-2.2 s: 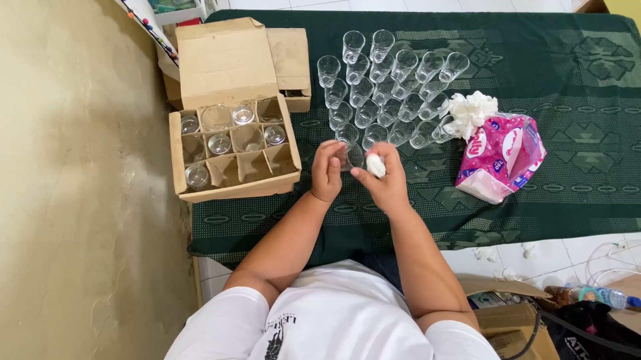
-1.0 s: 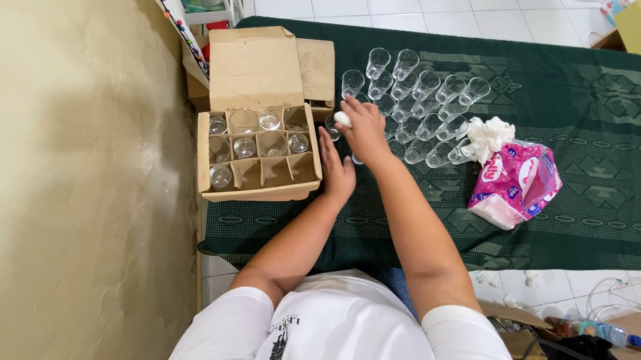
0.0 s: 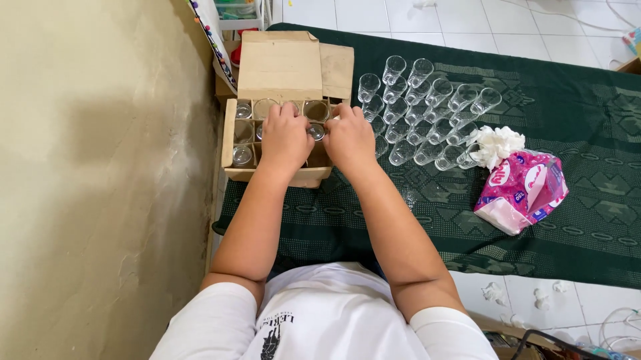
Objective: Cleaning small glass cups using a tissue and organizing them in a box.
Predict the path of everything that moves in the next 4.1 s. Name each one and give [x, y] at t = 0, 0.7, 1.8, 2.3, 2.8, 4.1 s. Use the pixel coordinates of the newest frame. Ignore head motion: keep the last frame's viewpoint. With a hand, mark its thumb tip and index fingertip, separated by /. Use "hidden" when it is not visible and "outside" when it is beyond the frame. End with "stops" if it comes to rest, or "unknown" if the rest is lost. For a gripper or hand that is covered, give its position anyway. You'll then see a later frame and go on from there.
small clear glass cup: [316, 132] [317, 130] [375, 151] [376, 173] [363, 176] [357, 175]
white tissue: [335, 119] [338, 119] [397, 152] [404, 171] [372, 173] [366, 169]
left hand: [305, 137]/[304, 130] [314, 139]/[307, 127] [383, 178]/[381, 121] [361, 165]/[374, 168] [371, 179]/[369, 167] [358, 175]/[365, 163]
right hand: [329, 135]/[328, 131] [318, 142]/[325, 131] [379, 155]/[387, 131] [406, 177]/[409, 176] [360, 193]/[363, 173] [379, 178]/[377, 164]

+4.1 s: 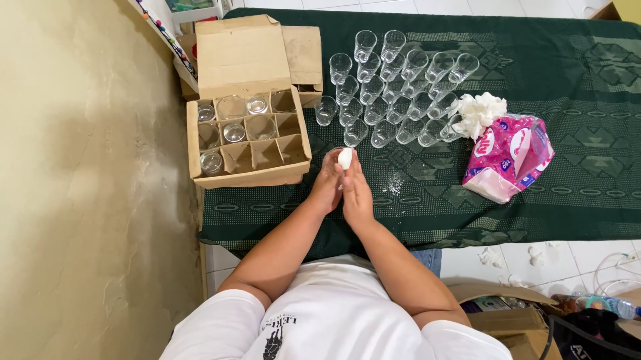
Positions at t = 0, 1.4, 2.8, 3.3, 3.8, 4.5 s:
small clear glass cup: [339, 165] [350, 173] [354, 179] [359, 172] [351, 176] [364, 171]
white tissue: [346, 158] [353, 154] [355, 183] [373, 176] [349, 175] [368, 173]
left hand: [338, 165]/[344, 151] [371, 184]/[354, 160] [351, 168]/[358, 162] [357, 174]/[361, 163] [340, 158]/[351, 162] [367, 184]/[357, 160]
right hand: [361, 166]/[357, 151] [367, 161]/[354, 159] [345, 194]/[344, 175] [379, 170]/[370, 173] [339, 207]/[344, 176] [369, 187]/[362, 171]

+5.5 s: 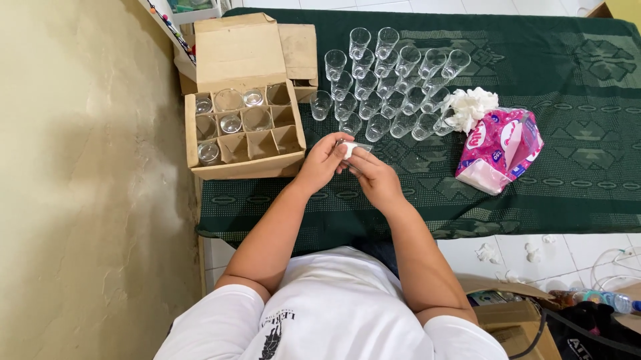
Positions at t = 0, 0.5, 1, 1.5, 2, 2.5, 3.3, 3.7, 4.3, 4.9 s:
small clear glass cup: [354, 151] [359, 158] [368, 148] [406, 135] [407, 136] [410, 130] [385, 131] [380, 129] [370, 122] [366, 132]
white tissue: [349, 150] [359, 159] [362, 145] [406, 139] [410, 139] [407, 130] [385, 129] [375, 133] [367, 124] [365, 129]
left hand: [344, 145]/[352, 138] [360, 173]/[361, 143] [367, 155]/[367, 136] [408, 141]/[411, 116] [407, 151]/[414, 128] [408, 117]/[415, 112] [375, 122]/[384, 114] [385, 145]/[382, 127] [367, 127]/[367, 108] [353, 121]/[363, 121]
right hand: [347, 169]/[344, 158] [374, 158]/[361, 159] [362, 162]/[357, 147] [400, 149]/[402, 140] [405, 152]/[410, 136] [394, 142]/[396, 123] [375, 150]/[372, 133] [387, 123]/[377, 135] [372, 131]/[365, 126] [363, 147]/[356, 129]

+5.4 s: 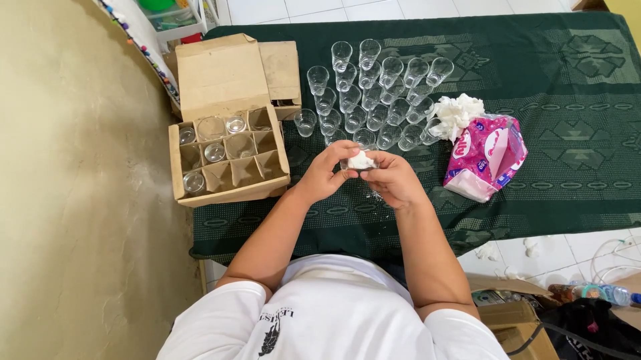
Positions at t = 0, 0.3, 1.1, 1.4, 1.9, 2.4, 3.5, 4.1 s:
small clear glass cup: [359, 160] [359, 160] [358, 171] [366, 178] [365, 167] [354, 168] [328, 161] [308, 142]
white tissue: [361, 160] [363, 159] [369, 144] [362, 151] [373, 140] [365, 148] [350, 169] [318, 148]
left hand: [359, 174]/[358, 151] [358, 172]/[356, 149] [370, 177]/[364, 151] [377, 184]/[373, 157] [375, 175]/[368, 146] [362, 168]/[359, 147] [332, 171]/[325, 147] [319, 156]/[295, 132]
right hand: [359, 176]/[359, 158] [357, 173]/[361, 157] [375, 152]/[369, 141] [382, 153]/[361, 156] [379, 148]/[371, 139] [373, 164]/[369, 151] [336, 176]/[351, 175] [316, 159]/[319, 153]

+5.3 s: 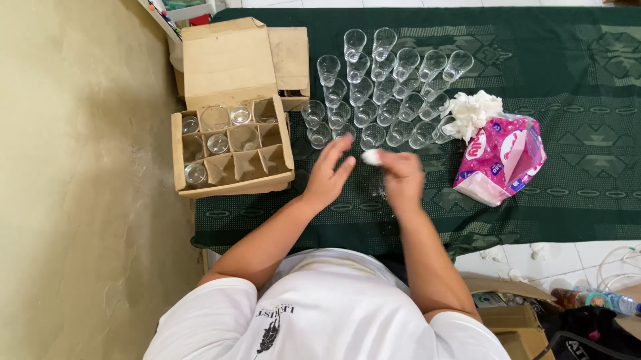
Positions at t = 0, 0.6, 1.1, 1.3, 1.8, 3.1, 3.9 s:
white tissue: [372, 157] [389, 154] [375, 168] [370, 182] [371, 193] [379, 166] [363, 158]
left hand: [352, 160]/[350, 136] [359, 191]/[368, 166] [358, 195]/[368, 166] [356, 195]/[367, 165] [357, 198]/[366, 166] [374, 160]/[372, 161] [351, 145]/[345, 147]
right hand: [380, 160]/[374, 156] [400, 164]/[389, 156] [390, 172]/[379, 172] [385, 185]/[373, 190] [383, 191]/[373, 196] [384, 166]/[385, 164] [379, 175]/[399, 175]

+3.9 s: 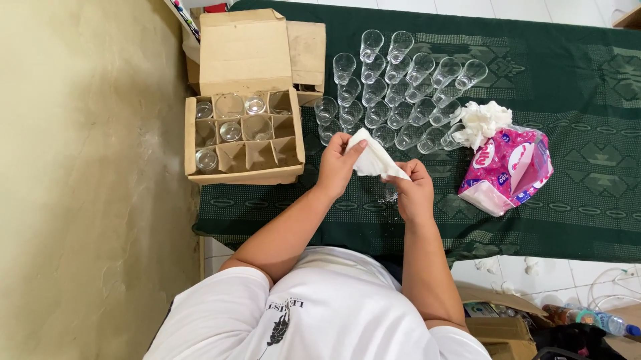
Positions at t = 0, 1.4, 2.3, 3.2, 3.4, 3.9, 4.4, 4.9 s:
white tissue: [375, 157] [395, 177] [379, 170] [352, 174] [353, 174] [341, 182] stops
left hand: [363, 143]/[357, 145] [366, 171]/[356, 139] [373, 159]/[377, 157] [347, 180]/[348, 165] [344, 184]/[342, 164] [293, 120]/[291, 107] [282, 113]/[282, 113] [286, 118]/[282, 119]
right hand: [387, 175]/[408, 177] [425, 170]/[430, 183] [393, 173]/[409, 150] [355, 184]/[357, 170] [355, 187]/[357, 171] [317, 121]/[316, 104] [299, 109]/[295, 106] [298, 113]/[296, 113]

